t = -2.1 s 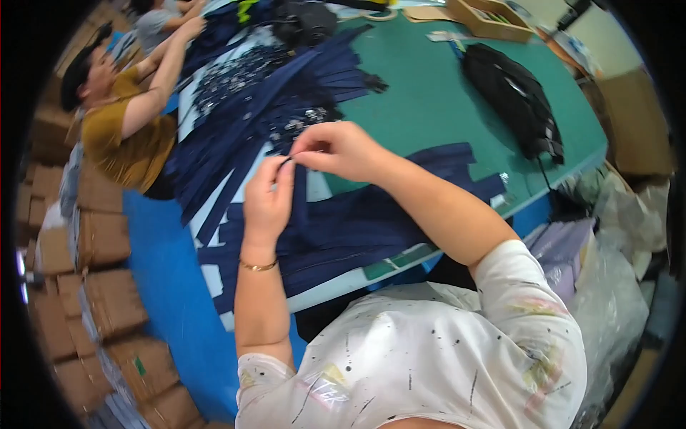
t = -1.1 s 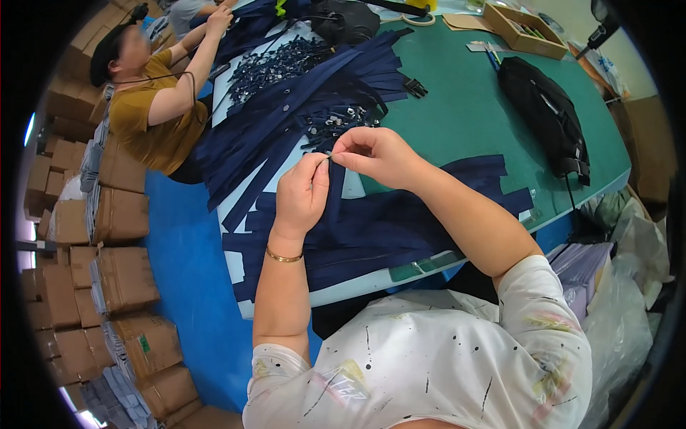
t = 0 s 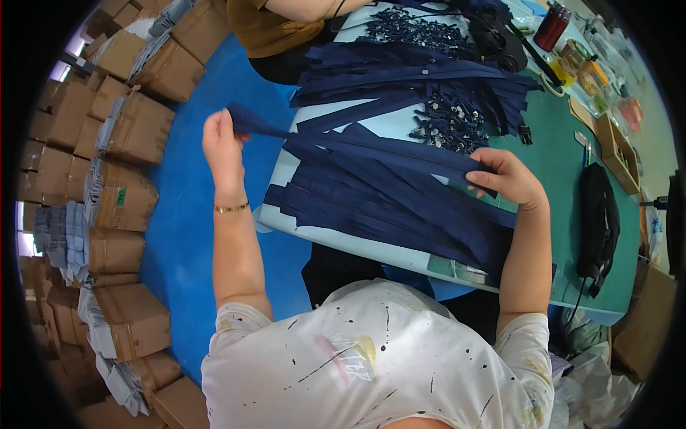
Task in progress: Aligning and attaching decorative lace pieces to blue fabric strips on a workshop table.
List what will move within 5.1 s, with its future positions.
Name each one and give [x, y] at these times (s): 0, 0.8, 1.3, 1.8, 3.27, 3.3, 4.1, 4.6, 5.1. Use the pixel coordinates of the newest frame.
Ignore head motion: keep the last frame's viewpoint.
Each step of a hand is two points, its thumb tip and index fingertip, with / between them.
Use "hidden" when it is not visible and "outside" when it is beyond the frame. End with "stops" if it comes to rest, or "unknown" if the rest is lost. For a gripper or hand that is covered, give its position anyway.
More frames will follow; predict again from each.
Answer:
navy zipper strip: [359, 145] [472, 146] [460, 162] [460, 170] [442, 163] stops
left hand: [227, 111]/[234, 111] [478, 165]/[465, 144] [465, 140]/[463, 136] [460, 154]/[456, 152] [456, 142]/[458, 139] [456, 143]/[458, 140] [456, 140]/[461, 137] [458, 140]/[461, 137] [455, 147]/[455, 142]
right hand: [468, 179]/[464, 172] [478, 142]/[486, 126] [470, 143]/[473, 141] [470, 148]/[470, 146] [476, 152]/[481, 149] [476, 152]/[480, 151] [470, 138]/[465, 133] [470, 141]/[466, 130] [466, 152]/[467, 141]

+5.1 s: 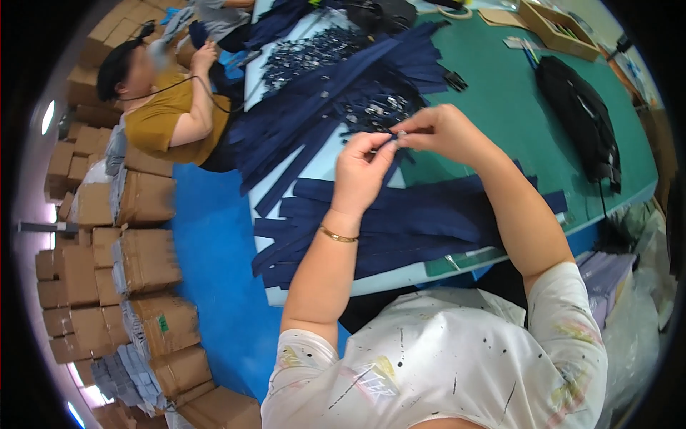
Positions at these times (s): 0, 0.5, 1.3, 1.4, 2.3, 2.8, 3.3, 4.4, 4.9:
navy zipper strip: [390, 169] [390, 159] [382, 169] [382, 169] [389, 167] [393, 162] [392, 163] [396, 158] [396, 155]
small metal zipper slider: [394, 136] [400, 140] [375, 129] [374, 129] [379, 137] [382, 132] [387, 131] [384, 126] [388, 131]
left hand: [392, 145]/[391, 140] [398, 150]/[395, 144] [376, 137]/[371, 116] [374, 138]/[369, 116] [375, 145]/[380, 127] [377, 142]/[379, 131] [384, 143]/[385, 136] [393, 146]/[399, 148] [391, 147]/[391, 147]
right hand: [404, 144]/[400, 132] [410, 143]/[403, 132] [391, 139]/[391, 129] [388, 138]/[386, 130] [389, 145]/[393, 144] [394, 144]/[390, 128] [395, 142]/[384, 125] [395, 134]/[385, 121] [396, 135]/[395, 131]

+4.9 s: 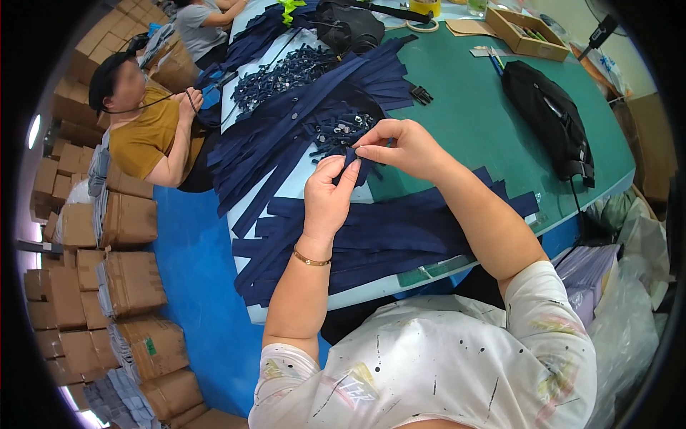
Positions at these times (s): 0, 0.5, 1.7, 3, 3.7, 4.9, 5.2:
navy zipper strip: [362, 172] [358, 175] [355, 172] [316, 114] [316, 114] hidden hidden
navy zipper strip: hidden hidden hidden [376, 201] [410, 198] [344, 123] [352, 181]
small metal zipper slider: [355, 149] [352, 152] [352, 149] [319, 109] [319, 109] hidden hidden
left hand: [358, 165]/[358, 164] [356, 166]/[355, 162] [351, 166]/[356, 164] [319, 155]/[314, 134] [406, 222]/[400, 206] [280, 187]/[286, 169] [307, 231]/[310, 208]
right hand: [362, 153]/[361, 149] [361, 160]/[362, 152] [359, 152]/[360, 146] [397, 66]/[394, 59] [428, 198]/[431, 189] [456, 107]/[424, 106] [396, 131]/[398, 124]

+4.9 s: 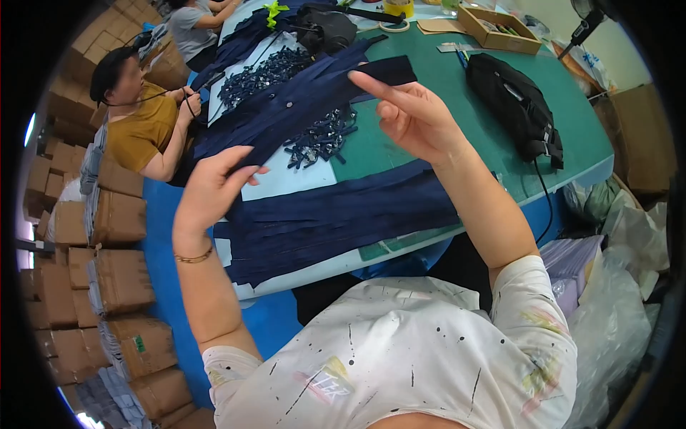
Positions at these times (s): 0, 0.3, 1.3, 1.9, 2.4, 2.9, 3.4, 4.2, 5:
navy zipper strip: [305, 113] [317, 166] [317, 149] [316, 148] [327, 156] [328, 160] [330, 161] [333, 166] [332, 171]
small metal zipper slider: hidden hidden hidden hidden hidden [340, 145] [339, 139] [327, 140] [309, 133]
left hand: [251, 168]/[257, 152] [274, 207]/[278, 189] [314, 130]/[312, 125] [300, 135]/[304, 130] [313, 141]/[317, 135] [318, 145]/[320, 137] [320, 148]/[319, 140] [324, 150]/[323, 137] [306, 141]/[307, 124]
right hand: [391, 89]/[366, 92] [351, 118]/[356, 112] [323, 130]/[323, 126] [335, 156]/[334, 149] [346, 155]/[346, 149] [342, 152]/[347, 148] [344, 144]/[347, 135] [332, 143]/[336, 127] [322, 136]/[322, 136]

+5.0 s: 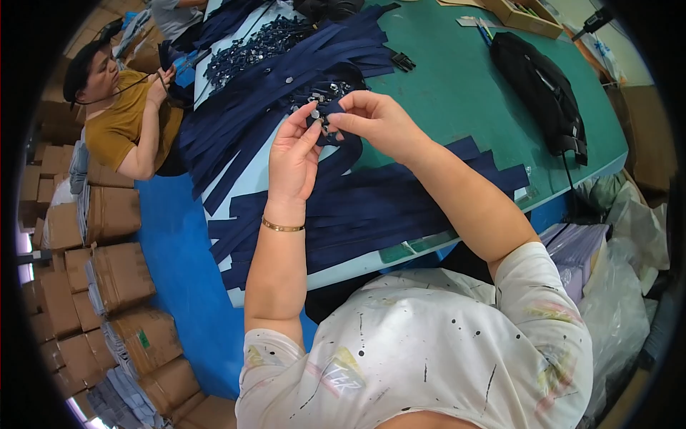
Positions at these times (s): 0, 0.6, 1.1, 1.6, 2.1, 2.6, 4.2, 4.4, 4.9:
small metal zipper slider: [315, 114] [323, 121] [330, 118] [341, 116] [339, 120] [330, 113] [332, 136] [337, 130] [342, 121]
left hand: [313, 123]/[313, 102] [321, 130]/[325, 109] [321, 126]/[322, 111] [333, 132]/[335, 126] [334, 131]/[335, 128] [338, 133]/[344, 130] [340, 142]/[339, 141] [338, 142]/[340, 140] [334, 136]/[340, 129]
right hand: [334, 118]/[333, 117] [335, 127]/[341, 130] [340, 127]/[340, 113] [349, 124]/[338, 107] [345, 129]/[333, 113] [345, 123]/[337, 99] [342, 135]/[346, 127] [343, 135]/[347, 127] [345, 130]/[346, 120]

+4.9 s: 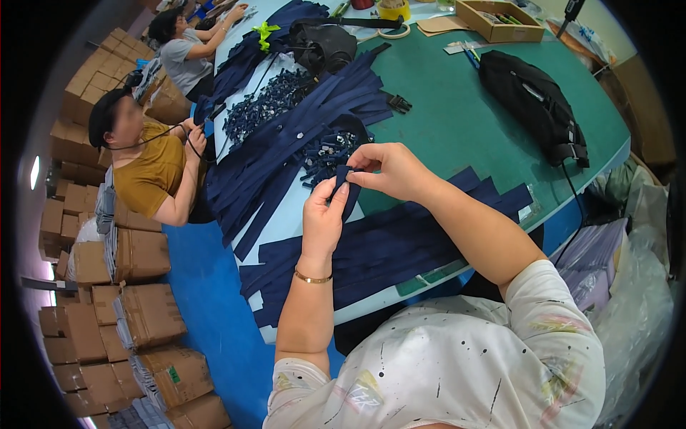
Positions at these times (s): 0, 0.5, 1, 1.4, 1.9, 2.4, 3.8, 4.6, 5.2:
small metal zipper slider: [350, 171] [350, 170] [350, 171] [350, 173] [349, 173] [349, 170] [349, 174] [340, 169] [310, 164]
left hand: [345, 185]/[350, 177] [344, 183]/[349, 178] [346, 183]/[349, 174] [349, 185]/[353, 184] [349, 186]/[354, 187] [348, 184]/[356, 188] [343, 180]/[341, 172] [337, 176]/[339, 167] [304, 172]/[311, 163]

